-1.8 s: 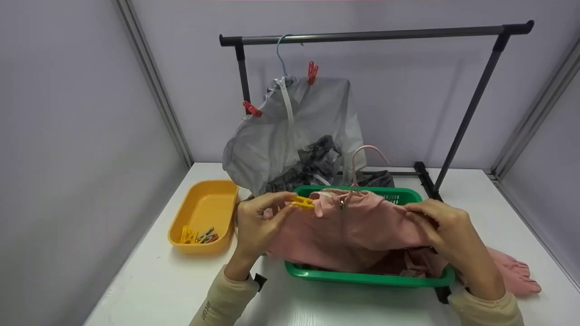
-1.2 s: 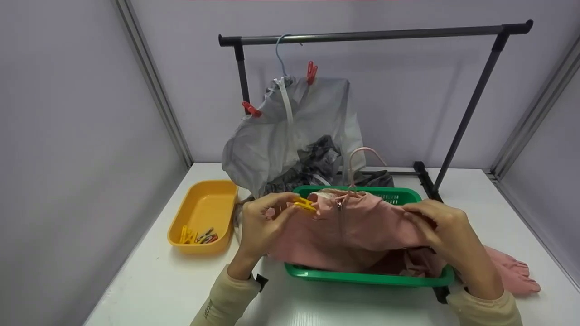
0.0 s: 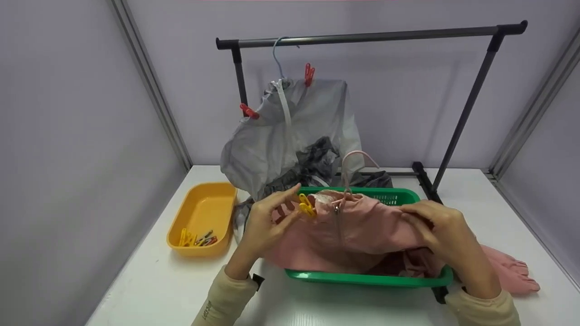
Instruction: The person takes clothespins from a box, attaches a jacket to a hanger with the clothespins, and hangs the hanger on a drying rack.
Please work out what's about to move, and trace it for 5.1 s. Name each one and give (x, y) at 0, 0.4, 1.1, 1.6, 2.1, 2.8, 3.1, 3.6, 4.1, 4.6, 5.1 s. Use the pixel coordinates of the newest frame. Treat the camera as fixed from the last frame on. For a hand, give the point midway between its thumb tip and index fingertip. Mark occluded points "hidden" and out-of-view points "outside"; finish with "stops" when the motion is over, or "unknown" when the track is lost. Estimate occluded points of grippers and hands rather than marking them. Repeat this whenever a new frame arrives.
pink hanger: (347, 190) (348, 189) (351, 189) (353, 189) (353, 187) (354, 185) (355, 185) (357, 184) stops
left hand: (300, 199) (300, 211) (302, 212) (301, 211) (301, 211) (272, 199) (258, 194) (241, 191) (225, 194) (214, 200) (212, 211)

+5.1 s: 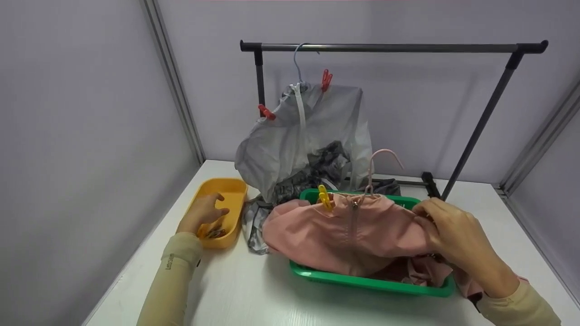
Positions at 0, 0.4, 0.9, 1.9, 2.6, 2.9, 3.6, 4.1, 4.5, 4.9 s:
left hand: (223, 205) (222, 214) (222, 222) (216, 229) (218, 229) (216, 228) (198, 212) (196, 212) (197, 214) (197, 218)

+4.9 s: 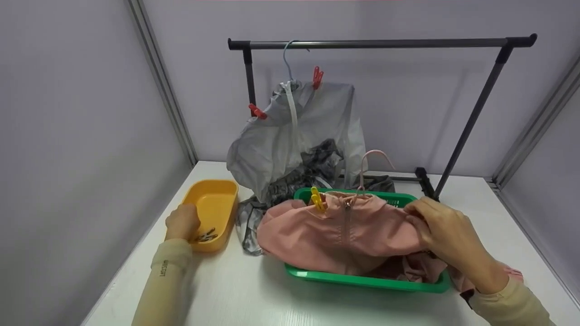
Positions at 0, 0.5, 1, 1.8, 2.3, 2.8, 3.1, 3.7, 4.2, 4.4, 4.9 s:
yellow clothespin: hidden hidden hidden (210, 194) (225, 188) (243, 178) (258, 174) (281, 175) (293, 178) (299, 179) (315, 182)
left hand: (190, 221) (192, 220) (198, 216) (209, 196) (222, 188) (239, 179) (254, 176) (274, 176) (286, 178) (291, 179) (308, 183)

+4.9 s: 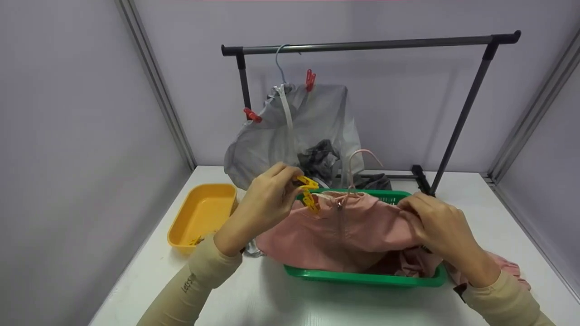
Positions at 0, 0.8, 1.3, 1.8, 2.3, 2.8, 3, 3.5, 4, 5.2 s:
pink hanger: (352, 187) (351, 185) (350, 161) (349, 165) (348, 166) (347, 166) (347, 167) (347, 171) stops
yellow clothespin: (307, 183) (338, 191) (365, 192) (376, 197) (382, 200) hidden hidden hidden hidden hidden
left hand: (300, 184) (334, 190) (357, 191) (368, 198) (375, 196) (380, 195) (381, 196) (384, 198) (385, 200) (386, 204)

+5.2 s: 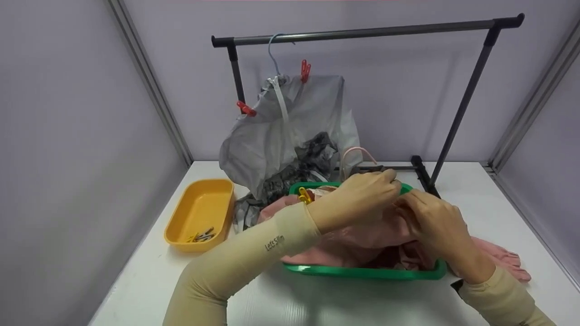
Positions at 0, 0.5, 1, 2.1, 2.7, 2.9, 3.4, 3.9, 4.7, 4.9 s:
pink zip jacket: (350, 236) (350, 238) (349, 235) (347, 229) (348, 229) (347, 230) (347, 229) (347, 228) (348, 217) (350, 212)
pink hanger: (343, 169) (345, 170) (346, 166) (349, 184) (350, 185) (350, 184) (349, 182) (349, 179) (356, 159) (358, 151)
yellow clothespin: (304, 196) (304, 196) (304, 196) (304, 196) (304, 196) (304, 196) (301, 198) (302, 194) (308, 168) (310, 159)
yellow clothespin: hidden hidden (387, 198) (387, 198) (387, 198) (387, 198) (386, 195) (386, 192) (391, 173) (394, 163)
left hand: (384, 198) (385, 197) (378, 192) (283, 174) (272, 200) (276, 210) (281, 219) (286, 211) (277, 190) (279, 182)
right hand: (396, 207) (397, 208) (396, 208) (397, 210) (398, 210) (397, 210) (396, 207) (396, 204) (402, 197) (410, 199)

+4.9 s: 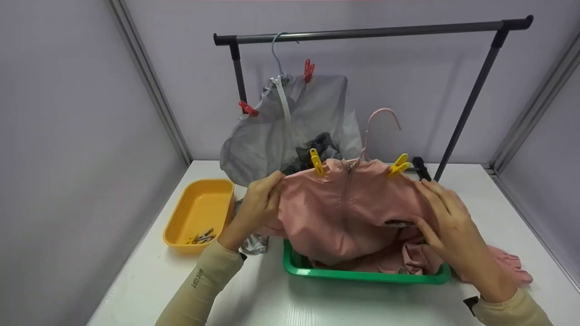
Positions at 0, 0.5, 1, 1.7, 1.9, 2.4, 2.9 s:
pink zip jacket: (353, 215) (358, 202) (357, 193) (352, 182) (352, 184) (352, 187) (352, 191)
pink hanger: (362, 152) (364, 127) (361, 109) (353, 92) stops
yellow clothespin: (316, 161) (318, 139) (314, 122) (309, 106) stops
yellow clothespin: (399, 165) (399, 139) (396, 121) (389, 103) stops
left hand: (282, 183) (284, 163) (280, 148) (276, 132) stops
right hand: (415, 202) (426, 213) (429, 225) (430, 237) (431, 242) (435, 254) (438, 270)

